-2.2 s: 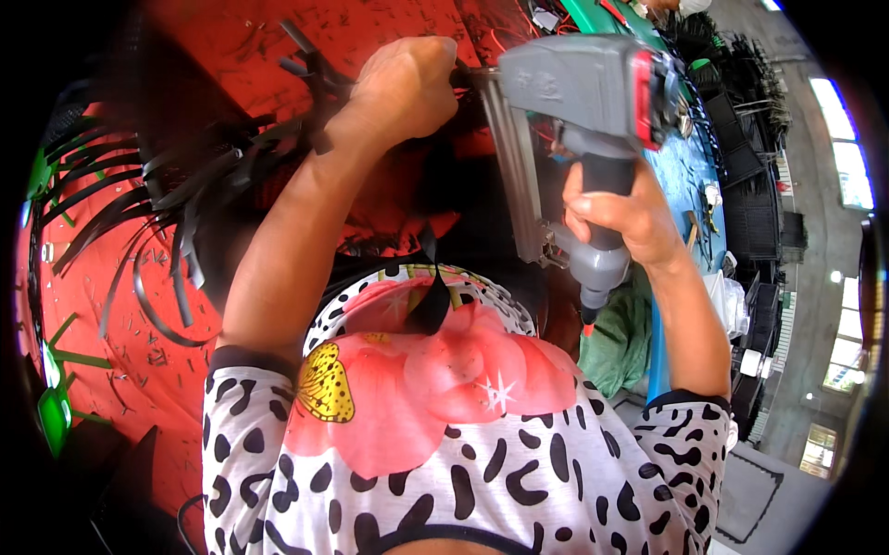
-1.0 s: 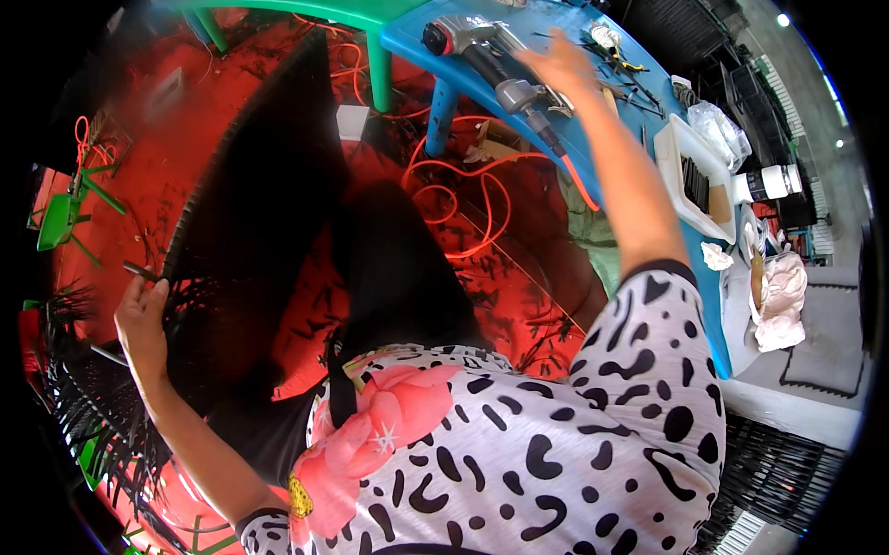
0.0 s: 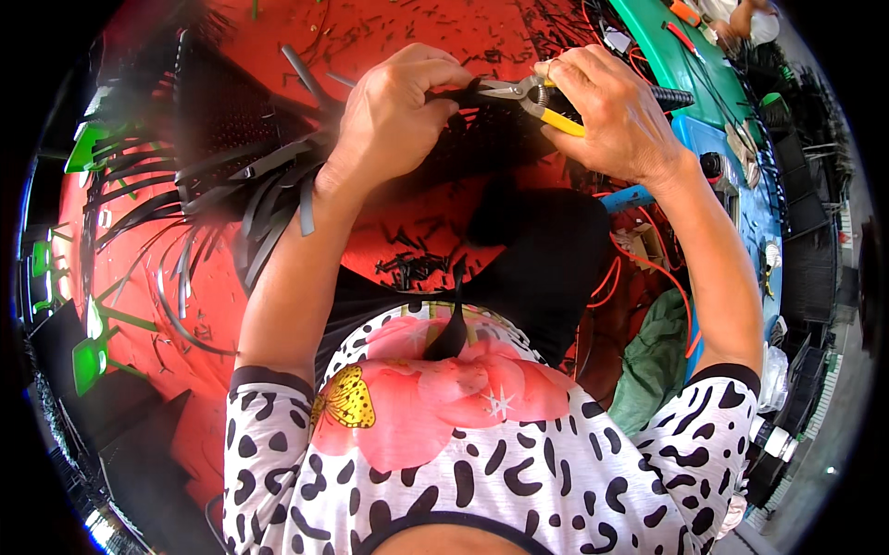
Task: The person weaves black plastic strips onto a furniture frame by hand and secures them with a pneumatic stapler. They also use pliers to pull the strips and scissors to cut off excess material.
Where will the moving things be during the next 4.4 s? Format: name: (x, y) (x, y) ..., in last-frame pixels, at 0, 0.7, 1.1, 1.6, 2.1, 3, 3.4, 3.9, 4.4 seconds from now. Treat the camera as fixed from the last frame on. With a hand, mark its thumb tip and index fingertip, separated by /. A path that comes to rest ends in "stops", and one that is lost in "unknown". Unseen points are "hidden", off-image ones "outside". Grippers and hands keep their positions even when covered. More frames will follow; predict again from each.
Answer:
yellow-handled snips: (545, 100) (749, 275) (718, 341) stops
black woven furniture frame: (375, 132) (373, 146) (373, 146) (369, 153) (380, 182) (391, 183) (394, 166) (389, 159) (381, 170)
black plastic strip: hidden (431, 112) (431, 112) (505, 92) (504, 138) (461, 112) (466, 104) (467, 113) (479, 132)
left hand: (443, 103)/(458, 79) (443, 53)/(436, 21) (420, 55)/(422, 31) (455, 92)/(458, 60) (467, 145)/(451, 136) (459, 159)/(484, 127) (450, 149)/(477, 121) (442, 154)/(477, 121) (438, 146)/(470, 118)
right hand: (554, 112)/(547, 67) (737, 262)/(754, 257) (546, 140)/(558, 84) (486, 107)/(492, 77) (516, 138)/(521, 172) (438, 101)/(453, 104) (476, 104)/(446, 105) (459, 119)/(441, 115) (489, 162)/(485, 120)

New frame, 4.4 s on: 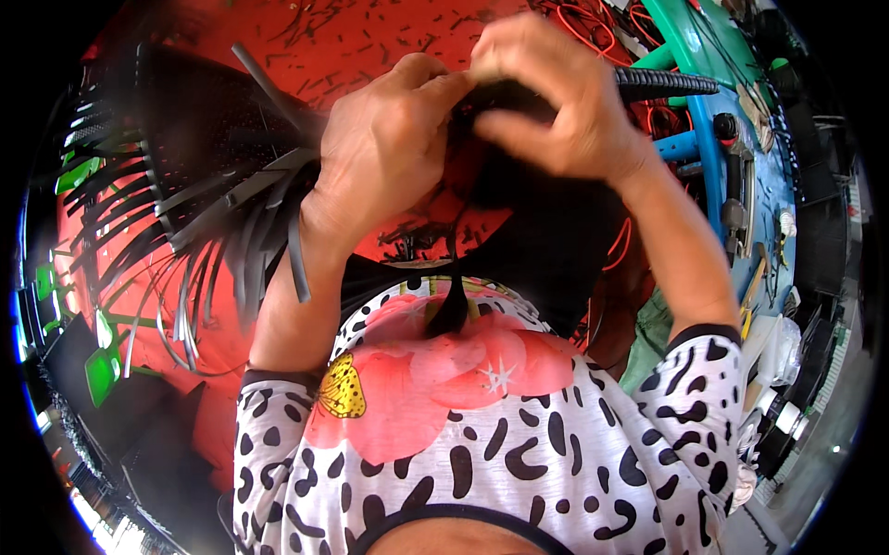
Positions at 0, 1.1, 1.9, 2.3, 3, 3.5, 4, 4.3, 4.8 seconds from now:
gray pneumatic stapler: (732, 180) (732, 180) (742, 167) (745, 178) (477, 195) (345, 205) (760, 208) (746, 182) (738, 168)
yellow-handled snips: (749, 312) (749, 312) (749, 312) (749, 312) (749, 312) (749, 312) (749, 312) (749, 312) (728, 314)
black woven furniture frame: (361, 139) (356, 158) (377, 118) (339, 145) (340, 150) (333, 147) (344, 120) (408, 110) (408, 110)
black plastic strip: (469, 86) (436, 62) hidden hidden hidden hidden hidden hidden hidden
left hand: (426, 107)/(461, 73) (456, 107)/(441, 77) (415, 93)/(416, 68) (413, 90)/(429, 21) (422, 78)/(447, 0) (420, 73)/outside (411, 81)/outside (374, 75)/(379, 38) (337, 50)/outside
right hand: (486, 120)/(478, 73) (445, 48)/(446, 48) (713, 155)/(727, 163) (728, 177)/(735, 178) (605, 253)/(604, 222) (593, 225)/(611, 230) (749, 189)/(750, 175) (712, 164)/(732, 163) (725, 291)/(748, 288)

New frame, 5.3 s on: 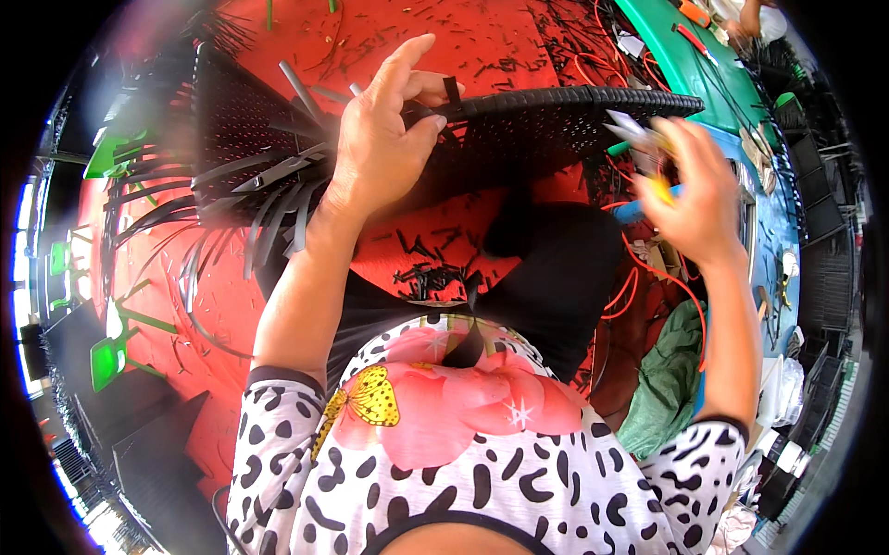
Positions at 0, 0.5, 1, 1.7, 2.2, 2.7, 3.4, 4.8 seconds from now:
yellow-handled snips: (650, 153) (520, 121) (758, 307) (749, 342) stops
black woven furniture frame: (389, 153) (386, 157) (378, 173) (378, 173) (382, 196) (372, 196) (382, 221) (377, 225)
black plastic strip: (451, 92) (456, 126) hidden hidden hidden hidden hidden hidden
black plastic strip: hidden hidden hidden (521, 102) (527, 119) (481, 119) (574, 298) (481, 177)
left hand: (432, 116)/(430, 37) (447, 134)/(461, 50) (430, 99)/(414, 43) (442, 92)/(406, 36) (467, 161)/(455, 148) (480, 159)/(455, 146) (488, 255)/(482, 215) (479, 234)/(492, 197)
right hand: (656, 173)/(667, 128) (555, 122)/(546, 93) (750, 287)/(767, 287) (492, 130)/(494, 92) (519, 120)/(512, 158) (450, 49)/(460, 78) (507, 312)/(533, 282) (459, 156)/(487, 163)

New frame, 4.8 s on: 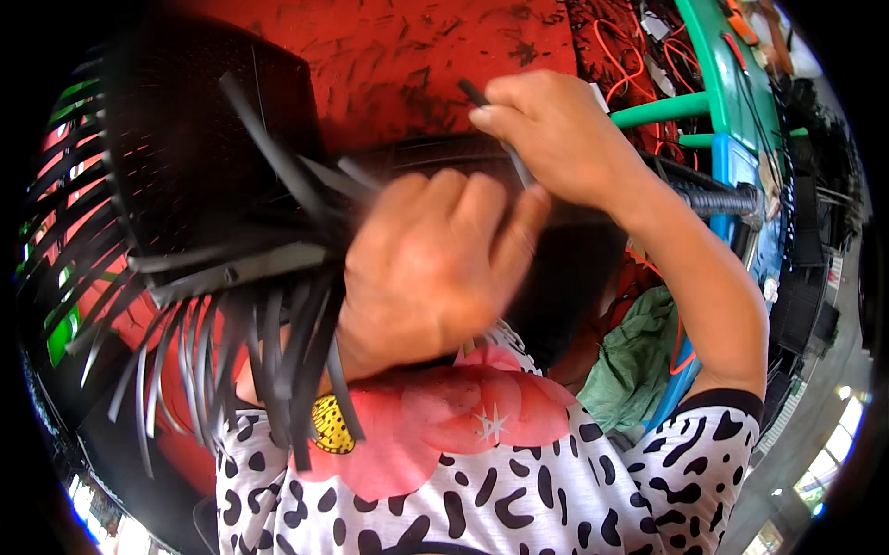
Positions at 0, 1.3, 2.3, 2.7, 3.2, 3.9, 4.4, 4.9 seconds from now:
gray pneumatic stapler: (750, 256) (750, 256) (750, 256) (750, 256) (750, 256) (748, 244) (765, 266) (693, 387)
black woven furniture frame: (361, 208) (363, 174) (375, 123) (373, 136) (399, 107) (417, 90) (357, 119) (366, 136)
black plastic strip: (507, 146) (499, 106) (496, 95) (505, 114) hidden hidden hidden hidden
left hand: (499, 227)/(530, 186) (467, 163)/(519, 127) (453, 94)/(488, 69) (463, 112)/(468, 74) (481, 91)/(498, 54) (410, 69)/(426, 42) (450, 99)/(485, 58) (487, 93)/(515, 68)
right hand: (485, 112)/(517, 127) (509, 98)/(481, 87) (498, 115)/(516, 99) (539, 132)/(550, 135) (462, 50)/(453, 31) (729, 216)/(750, 233) (746, 258)/(749, 259) (641, 403)/(657, 347)

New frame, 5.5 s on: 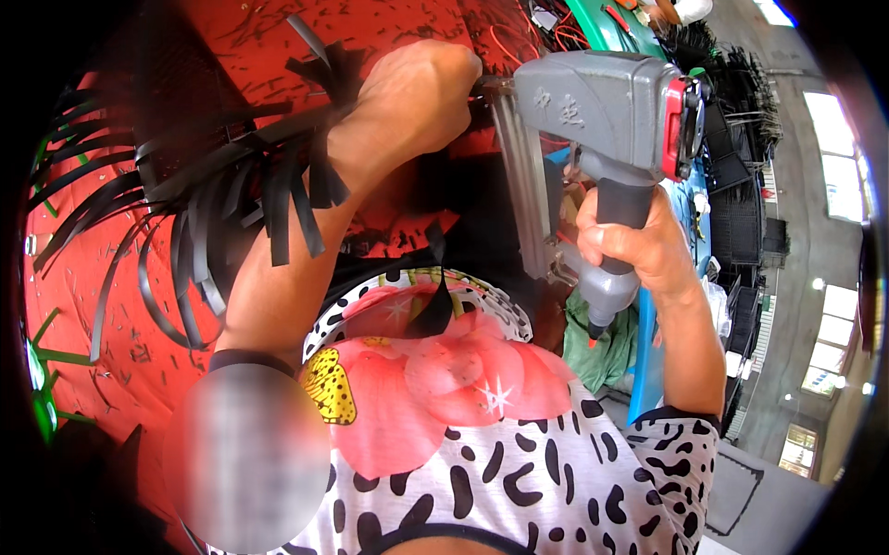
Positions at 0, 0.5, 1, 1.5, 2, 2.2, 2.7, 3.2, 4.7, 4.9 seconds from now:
gray pneumatic stapler: (604, 169) (662, 182) (647, 173) (655, 158) stops
yellow-handled snips: (674, 275) (674, 275) (674, 275) (674, 275) (665, 160) (550, 78) (529, 76) (671, 261) (687, 280) (687, 280)
black woven furniture frame: (340, 139) (340, 138) (349, 130) (327, 113) (327, 113) (327, 113) (327, 113) (327, 113) (340, 138) (344, 147)
black plastic strip: hidden hidden hidden (328, 31) (410, 40) (427, 50) (449, 85) hidden hidden hidden
left hand: (444, 91)/(463, 75) (437, 95)/(456, 72) (403, 81)/(393, 37) (334, 42)/(335, 4) (396, 30)/(399, 19) (416, 37)/(417, 31) (431, 60)/(438, 60) (470, 88)/(462, 3) (444, 113)/(442, 90) (441, 123)/(440, 95)
right hand: (593, 232)/(592, 227) (651, 207)/(641, 204) (632, 167)/(647, 163) (659, 239)/(686, 236) (649, 173)/(671, 152) (541, 99)/(554, 58) (527, 86)/(533, 55) (674, 228)/(695, 226) (495, 90)/(491, 120) (514, 88)/(519, 127)

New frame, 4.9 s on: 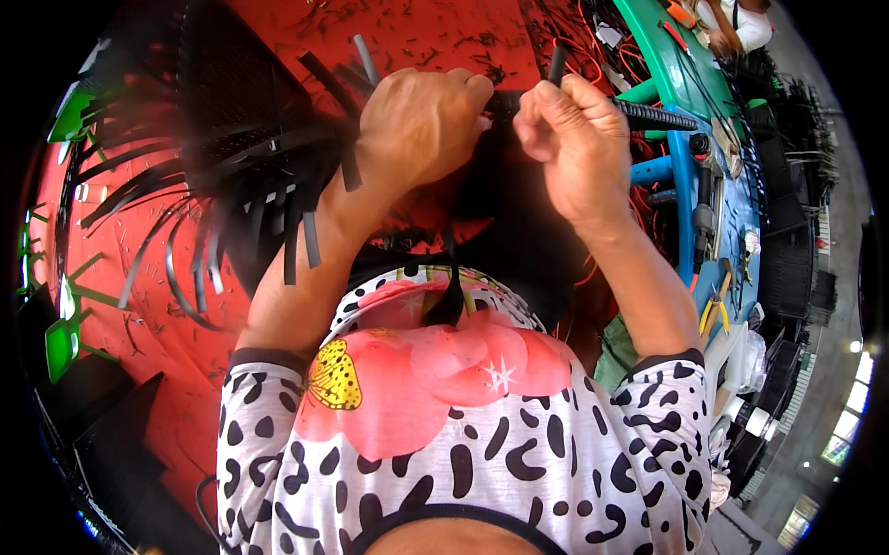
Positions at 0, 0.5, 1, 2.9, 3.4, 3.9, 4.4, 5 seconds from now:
black woven furniture frame: (389, 139) (380, 145) (378, 143) (368, 130) (367, 127) (362, 127) (356, 131) (373, 138)
black plastic strip: (557, 67) (497, 86) (466, 75) (469, 58) (466, 54) (471, 69) (478, 75) (495, 92)
left hand: (473, 117)/(472, 90) (478, 127)/(470, 105) (465, 116)/(488, 92) (458, 91)/(485, 73) (446, 95)/(482, 73) (442, 98)/(484, 75) (443, 99)/(482, 81) (450, 100)/(480, 79)
right hand: (535, 79)/(541, 118) (477, 30)/(488, 59) (443, 58)/(463, 70) (454, 35)/(428, 19) (469, 39)/(450, 42) (465, 78)/(443, 73) (502, 75)/(476, 45) (503, 123)/(519, 123)

